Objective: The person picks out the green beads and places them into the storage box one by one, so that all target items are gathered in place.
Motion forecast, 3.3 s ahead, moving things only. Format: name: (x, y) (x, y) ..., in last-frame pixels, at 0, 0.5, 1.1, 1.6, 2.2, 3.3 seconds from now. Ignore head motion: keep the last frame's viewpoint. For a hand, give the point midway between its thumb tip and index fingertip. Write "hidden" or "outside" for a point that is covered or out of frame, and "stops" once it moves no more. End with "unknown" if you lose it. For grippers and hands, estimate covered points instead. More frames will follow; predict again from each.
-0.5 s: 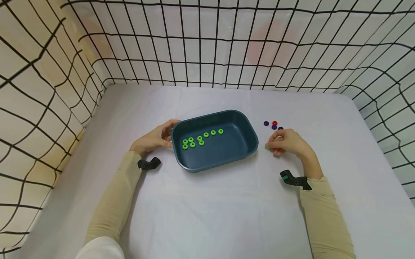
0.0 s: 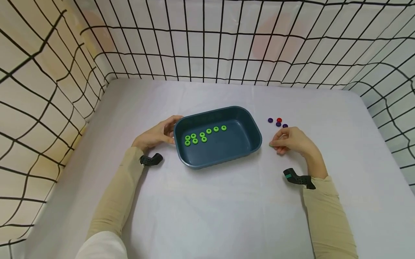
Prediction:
green bead: hidden hidden (271, 146) (278, 126) hidden (210, 137)
right hand: (275, 144) (275, 144) (274, 145) (279, 125) (218, 126) (212, 135)

